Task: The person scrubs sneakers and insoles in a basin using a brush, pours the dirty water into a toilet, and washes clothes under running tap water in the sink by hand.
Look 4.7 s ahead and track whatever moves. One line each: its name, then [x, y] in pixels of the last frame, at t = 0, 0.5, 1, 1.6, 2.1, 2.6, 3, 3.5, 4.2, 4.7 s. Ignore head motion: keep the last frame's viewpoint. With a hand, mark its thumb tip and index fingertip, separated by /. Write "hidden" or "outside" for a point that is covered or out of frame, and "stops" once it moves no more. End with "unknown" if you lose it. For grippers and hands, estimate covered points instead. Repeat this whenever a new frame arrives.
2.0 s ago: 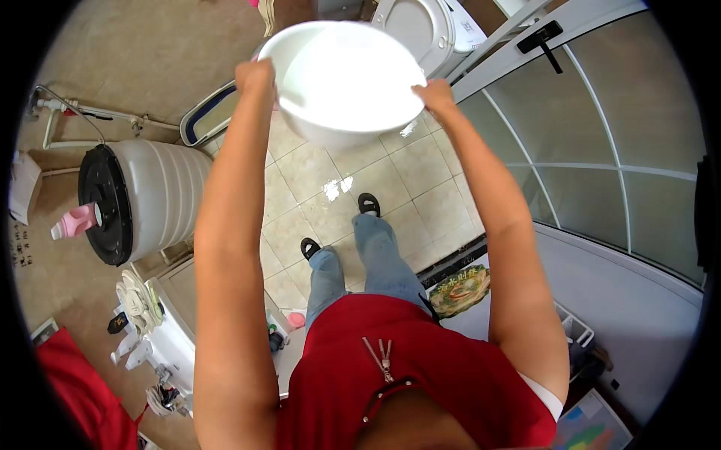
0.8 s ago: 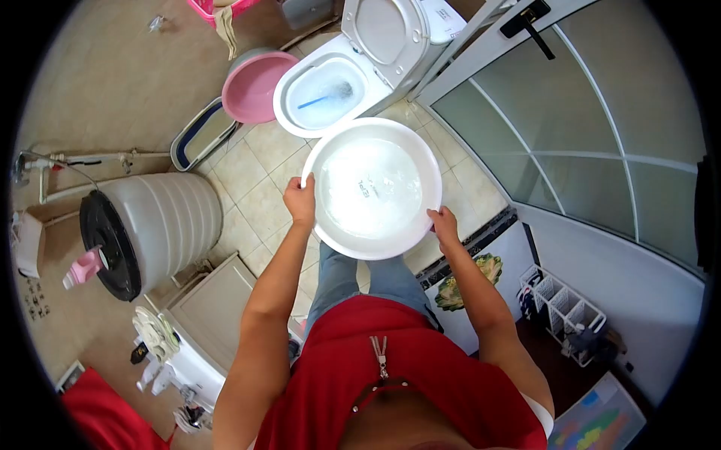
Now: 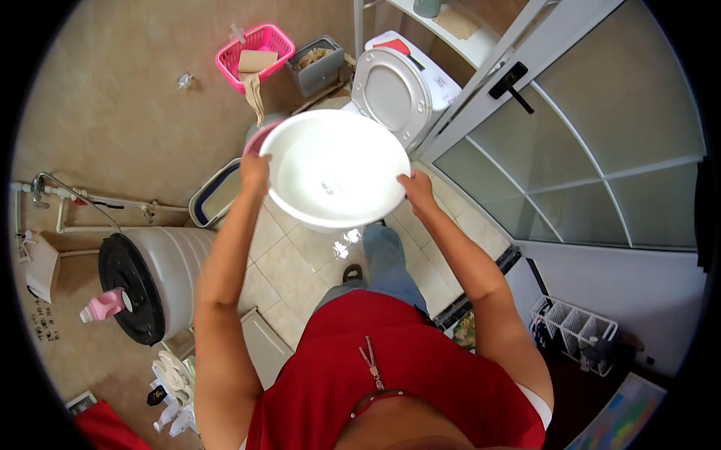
white plastic basin: [335, 169] [344, 32] [346, 57] [313, 227] [323, 216] [333, 205] [340, 196] [302, 191] [274, 419] outside
left hand: [270, 155]/[269, 154] outside [272, 53]/[274, 55] [253, 231]/[255, 232] unknown
right hand: [398, 177]/[400, 178] [402, 27]/[403, 28] [417, 51]/[418, 57] [371, 210]/[374, 214] unknown

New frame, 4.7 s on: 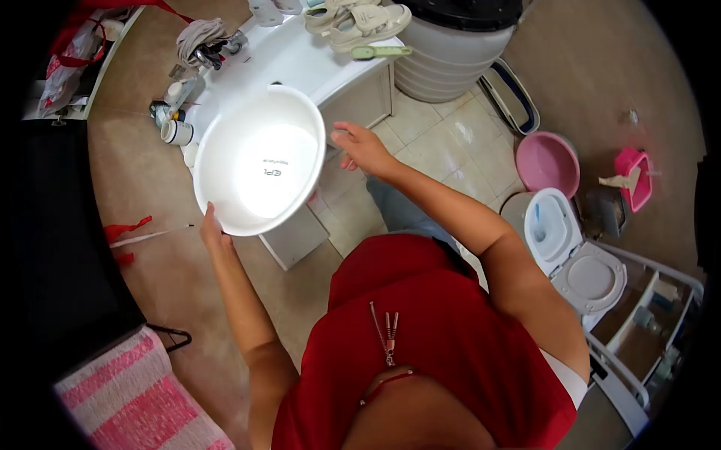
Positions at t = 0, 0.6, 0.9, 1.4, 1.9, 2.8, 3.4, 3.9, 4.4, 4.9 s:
white plastic basin: [259, 160] [235, 120] [248, 119] [253, 116] [249, 112] [250, 105] [232, 127] [251, 101] [258, 99] [263, 101]
left hand: [211, 201]/[218, 200] [209, 145]/[211, 148] [225, 139]/[226, 142] [217, 139]/[220, 143] [208, 140]/[211, 144] [188, 117]/[190, 120] [169, 69]/[171, 83] [198, 124]/[199, 126] [212, 118]/[211, 120] [216, 123]/[212, 128]
right hand: [336, 136]/[337, 127] [279, 43]/[281, 42] [246, 36]/[253, 32] [242, 33]/[243, 32] [250, 51]/[260, 48] [282, 61]/[287, 52] [265, 105]/[269, 107] [283, 60]/[288, 45] [293, 71]/[297, 54] [204, 28]/[216, 12]

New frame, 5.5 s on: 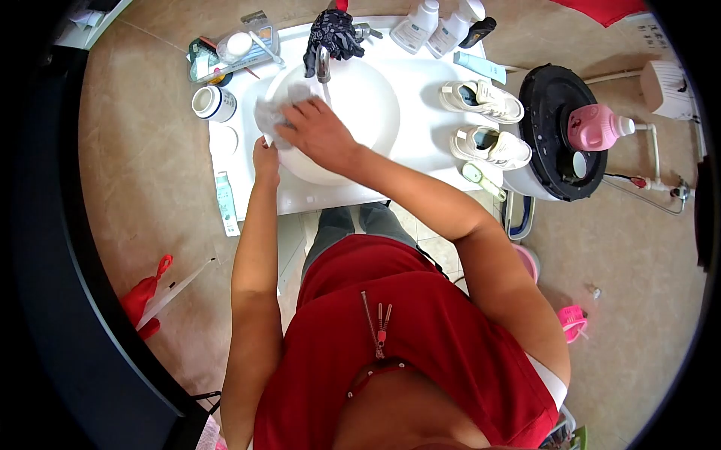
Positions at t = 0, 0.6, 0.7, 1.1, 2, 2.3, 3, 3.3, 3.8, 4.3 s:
white plastic basin: [335, 118] [327, 120] [326, 119] [326, 120] [308, 121] stops
light gray garment: [278, 115] [311, 132] stops
dark patterned garment: [332, 36] [327, 36] [329, 36] [274, 104] [295, 132] [297, 133] [320, 120] [317, 105] [337, 101] [337, 89]
left hand: [279, 141]/[273, 137] [275, 151]/[267, 147] [274, 151]/[266, 148] [268, 152]/[262, 147] [318, 132]/[310, 119] [310, 149]/[307, 136] [322, 106]/[331, 107] [310, 82]/[328, 87] [346, 104]/[346, 98] [342, 91]/[334, 86]
right hand: [299, 133]/[287, 127] [341, 42]/[354, 25] [338, 39]/[346, 28] [287, 102]/[290, 85] [363, 155]/[360, 135] [357, 157]/[357, 142] [325, 94]/[320, 97] [321, 86]/[315, 84] [344, 85]/[330, 91] [347, 85]/[324, 89]

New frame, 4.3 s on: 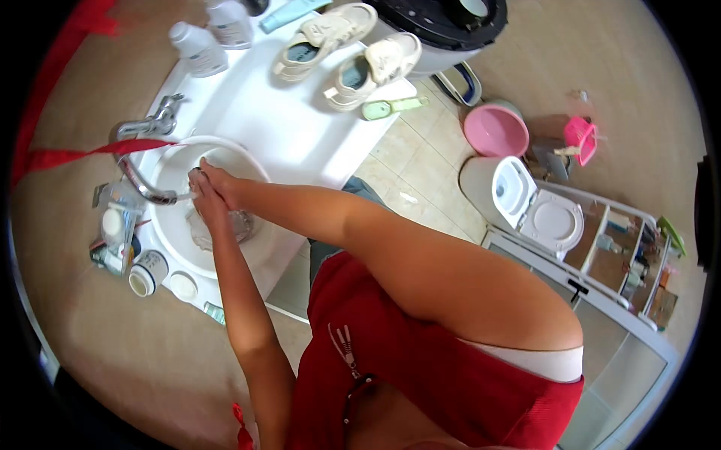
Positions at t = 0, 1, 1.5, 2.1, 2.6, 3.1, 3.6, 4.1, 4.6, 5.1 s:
light gray garment: [214, 228] [214, 228] [214, 228] [214, 228] [214, 228] [214, 228] [226, 230] [214, 230] [200, 208] [222, 193]
dark patterned garment: [198, 173] [197, 198] [197, 190] [212, 192] [218, 189] [218, 185] [214, 208] [217, 184] [199, 204] [199, 204]
left hand: [200, 176]/[194, 172] [180, 182]/[190, 177] [185, 186]/[193, 177] [217, 173]/[221, 184] [193, 181]/[200, 186] [227, 179]/[233, 190] [204, 216]/[187, 216] [204, 219]/[206, 220] [182, 208]/[188, 212] [216, 201]/[208, 195]
right hand: [202, 160]/[191, 183] [194, 174]/[183, 196] [191, 180]/[189, 201] [209, 169]/[203, 191] [206, 175]/[202, 189] [208, 162]/[207, 183] [205, 190]/[207, 193] [206, 182]/[210, 194] [187, 181]/[188, 188] [230, 172]/[223, 180]

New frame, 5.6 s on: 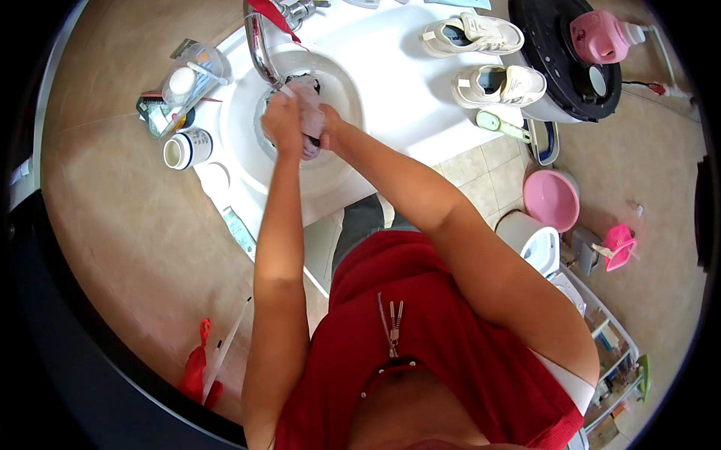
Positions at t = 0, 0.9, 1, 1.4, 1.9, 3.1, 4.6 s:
light gray garment: [306, 115] [316, 126] [319, 131] [285, 125] [281, 145] [312, 128] [308, 126]
left hand: [293, 92]/[290, 105] [303, 118]/[304, 121] [308, 120]/[312, 126] [248, 134]/[251, 133] [221, 147]/[231, 132] [310, 124]/[310, 114] [277, 113]/[271, 114]
right hand: [306, 96]/[290, 110] [332, 103]/[317, 108] [327, 103]/[312, 110] [306, 99]/[306, 106] [334, 99]/[340, 101] [313, 90]/[310, 101] [320, 97]/[320, 93]

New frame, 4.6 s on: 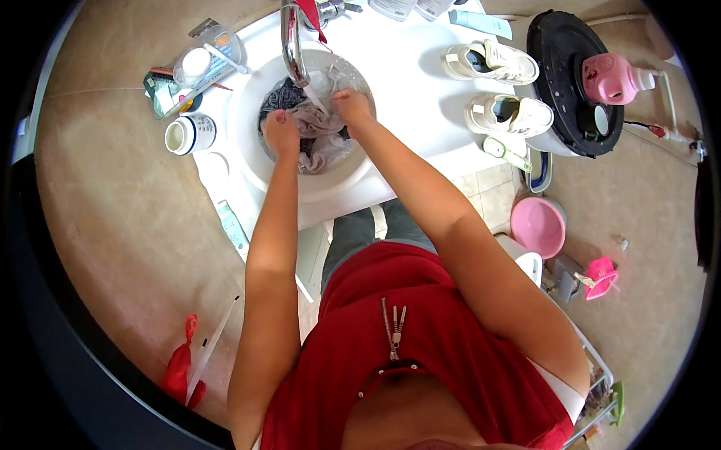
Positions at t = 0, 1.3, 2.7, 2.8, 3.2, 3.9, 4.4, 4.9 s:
light gray garment: [319, 129] [319, 138] [280, 125] [285, 129] [307, 142] [319, 136] [319, 114] [305, 120]
left hand: [287, 111]/[281, 111] [316, 78]/[318, 76] [187, 149]/[191, 124] [223, 143]/[216, 122] [284, 158]/[276, 144] [329, 119]/[318, 120] [302, 125]/[297, 111] [353, 113]/[345, 116]
right hand: [334, 101]/[334, 97] [333, 77]/[309, 83] [384, 39]/[368, 35] [365, 70]/[360, 56] [342, 119]/[338, 112] [315, 114]/[302, 119] [329, 106]/[337, 82] [321, 105]/[304, 106]

